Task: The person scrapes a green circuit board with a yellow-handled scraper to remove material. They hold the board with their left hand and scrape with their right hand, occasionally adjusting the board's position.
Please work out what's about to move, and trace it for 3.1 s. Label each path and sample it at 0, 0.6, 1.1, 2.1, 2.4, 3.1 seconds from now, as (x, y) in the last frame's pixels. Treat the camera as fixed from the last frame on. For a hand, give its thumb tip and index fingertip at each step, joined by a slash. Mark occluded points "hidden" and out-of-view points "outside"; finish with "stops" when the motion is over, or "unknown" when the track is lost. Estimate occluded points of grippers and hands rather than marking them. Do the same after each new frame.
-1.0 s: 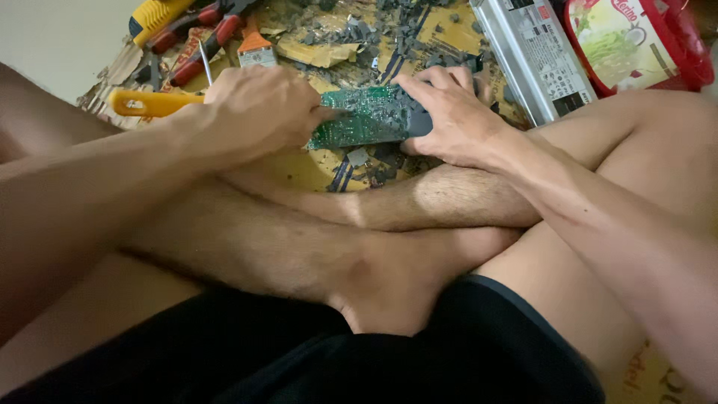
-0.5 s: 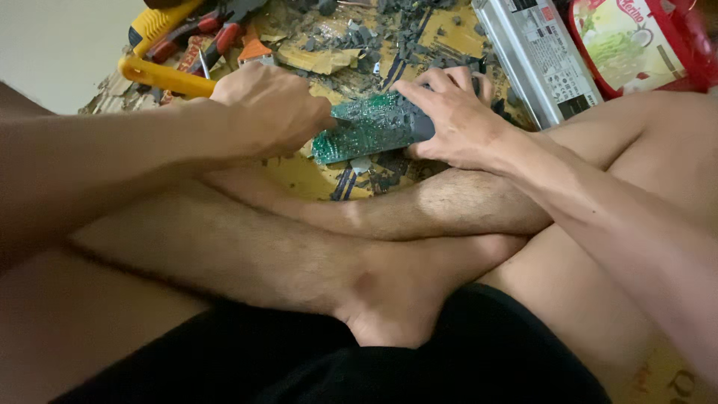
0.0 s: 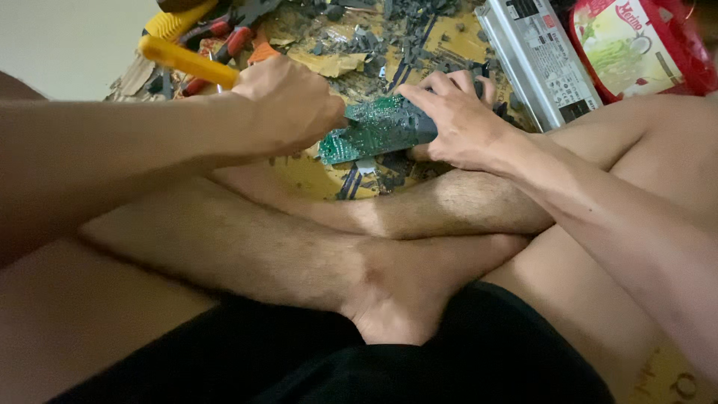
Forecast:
yellow-handled scraper: (208, 70) (298, 120) (202, 104) (196, 66) (183, 121) (220, 140)
left hand: (328, 127)/(306, 122) (361, 123)/(318, 141) (341, 127)/(305, 136) (301, 109)/(321, 127) (346, 114)/(300, 143) (338, 125)/(332, 133)

